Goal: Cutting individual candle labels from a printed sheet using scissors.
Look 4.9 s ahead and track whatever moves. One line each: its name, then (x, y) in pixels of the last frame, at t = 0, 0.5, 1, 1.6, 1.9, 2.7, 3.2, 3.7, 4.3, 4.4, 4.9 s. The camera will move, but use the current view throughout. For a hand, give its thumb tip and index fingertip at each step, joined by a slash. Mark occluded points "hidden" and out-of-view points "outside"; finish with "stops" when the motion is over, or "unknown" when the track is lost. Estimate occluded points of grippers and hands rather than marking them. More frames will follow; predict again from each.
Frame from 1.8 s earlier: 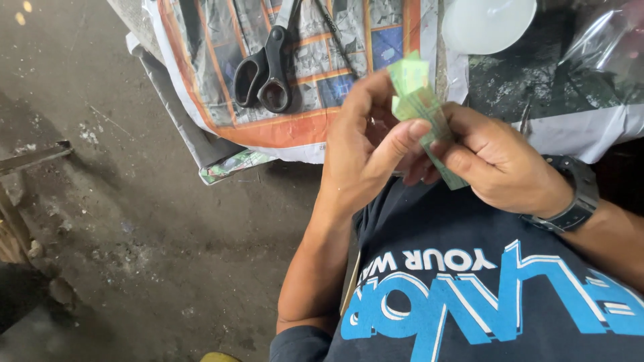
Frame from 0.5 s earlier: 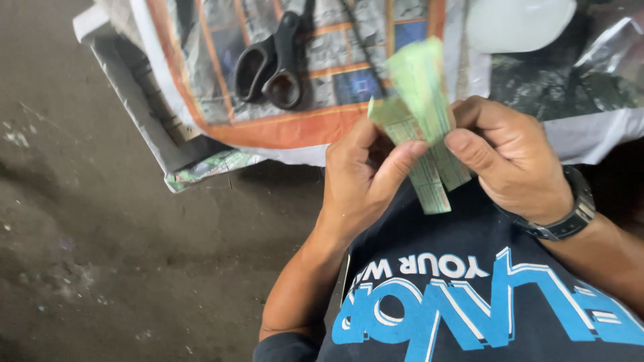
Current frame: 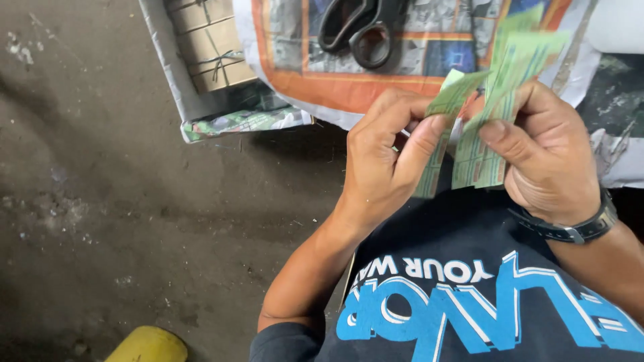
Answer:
bunch of green label strips: (441, 131) (481, 136) (549, 121) (461, 91) (456, 22) stops
single green label strip: (503, 106) (529, 92) (559, 113) (599, 147) (583, 122) (575, 99) (593, 91) (581, 89) (433, 25) stops
left hand: (439, 119)/(445, 119) (507, 143)/(499, 133) outside/(617, 142) (591, 29)/(549, 59) outside (615, 111)/(599, 86) (603, 125)/(628, 93) (618, 103)/(636, 96) outside/(450, 3) (407, 16)/(408, 0) (363, 27)/outside
right hand: (484, 125)/(492, 119) (524, 143)/(521, 105) outside/(628, 135) outside outside (629, 101)/(599, 117) (636, 107)/(616, 127) (609, 124)/(590, 126) outside outside outside

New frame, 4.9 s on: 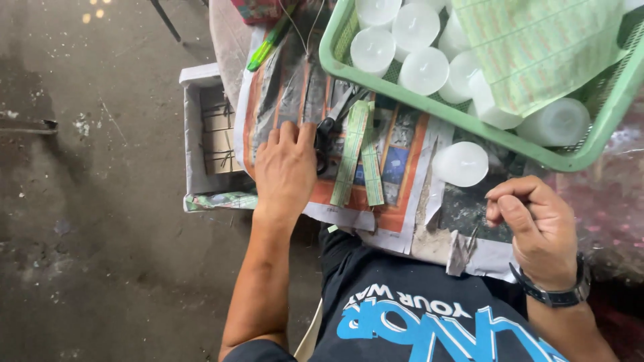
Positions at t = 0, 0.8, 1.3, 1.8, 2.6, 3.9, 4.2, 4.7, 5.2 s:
black-handled scissors: (328, 125) (328, 125) (317, 118) (290, 175) (442, 179) (383, 225) (374, 212) (379, 195) (400, 207)
large green printed label sheet: (538, 42) (538, 42) (538, 42) (531, 32) (592, 148) (562, 166) (556, 158) (548, 150) (541, 152)
left hand: (300, 146)/(306, 134) (321, 163)/(301, 128) (294, 147)/(300, 129) (303, 218)/(304, 190) (436, 221)/(442, 192) (388, 256)/(384, 221) (355, 238)/(374, 201) (349, 207)/(373, 180) (368, 219)/(391, 195)
right hand: (504, 197)/(492, 195) outside (558, 160)/(558, 137) (595, 62)/(576, 52) (602, 223)/outside (497, 209)/(485, 226) (491, 211)/(475, 218) (496, 208)/(481, 196) (484, 226)/(483, 219)

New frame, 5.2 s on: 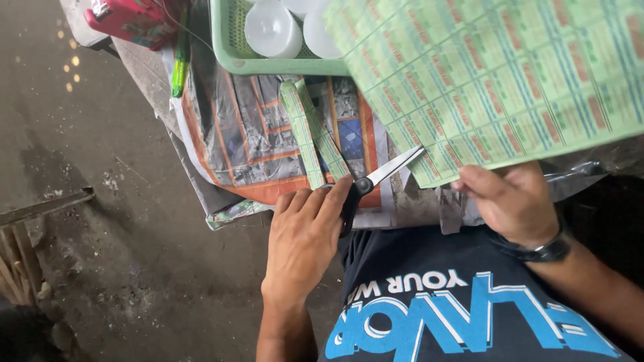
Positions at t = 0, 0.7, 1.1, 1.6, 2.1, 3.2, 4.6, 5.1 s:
black-handled scissors: (363, 185) (351, 181) (354, 185) (355, 166) (345, 143) (326, 98) (368, 141) (368, 151)
large green printed label sheet: (493, 70) (510, 75) (516, 73) (508, 83) stops
left hand: (333, 209)/(345, 178) (319, 201)/(334, 172) (326, 191)/(333, 176) (318, 183)/(334, 161) (317, 161)/(324, 141) (296, 128)/(299, 98) (326, 164)/(343, 135) (332, 170)/(344, 145)
right hand: (466, 173)/(462, 166) (490, 155)/(489, 147) (503, 159)/(498, 159) (503, 151)/(518, 107) (499, 153)/(497, 175) (497, 160)/(519, 120) (500, 161)/(528, 115) (502, 159)/(525, 121)

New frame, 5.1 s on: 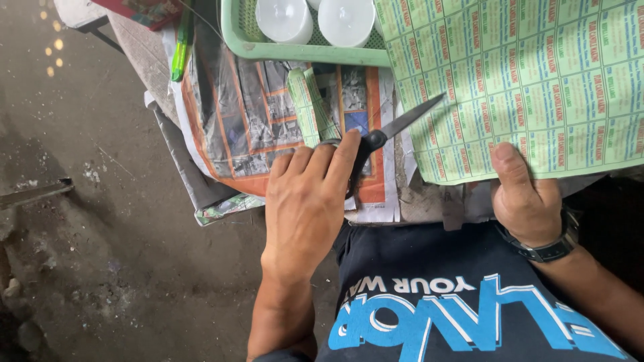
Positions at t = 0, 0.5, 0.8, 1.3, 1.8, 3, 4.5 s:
black-handled scissors: (375, 140) (383, 159) (393, 178) (404, 179) (392, 161) (438, 197) (448, 174)
large green printed label sheet: (518, 75) (520, 76) (525, 78) (528, 77) (517, 85) (527, 78) (508, 99)
left hand: (338, 158)/(352, 133) (341, 175)/(361, 151) (354, 188)/(372, 166) (351, 192)/(382, 170) (351, 177)/(370, 152) (450, 254)/(431, 193) (447, 233)/(433, 176)
right hand: (502, 155)/(525, 118) (497, 161)/(496, 153) (499, 159)/(504, 151) (499, 158)/(499, 151) (535, 164)/(515, 105) (502, 135)/(475, 149) (489, 142)/(437, 150)

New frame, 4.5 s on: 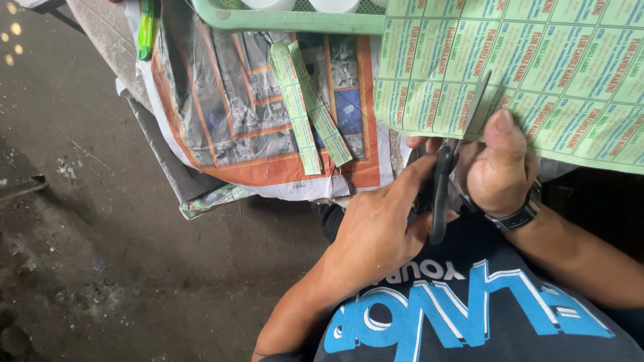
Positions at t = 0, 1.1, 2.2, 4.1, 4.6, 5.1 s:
black-handled scissors: (451, 153) (447, 156) (442, 150) (472, 197) (417, 173) (447, 151)
large green printed label sheet: (518, 65) (504, 70) (495, 82) hidden hidden (523, 85)
left hand: (450, 216)/(434, 155) (443, 209)/(425, 141) (440, 204)/(437, 162) (392, 201)/(397, 209) (367, 213)/(399, 154) (423, 215)/(425, 135)
right hand: (497, 115)/(438, 127) (479, 132)/(440, 102) (466, 148)/(448, 197) unknown

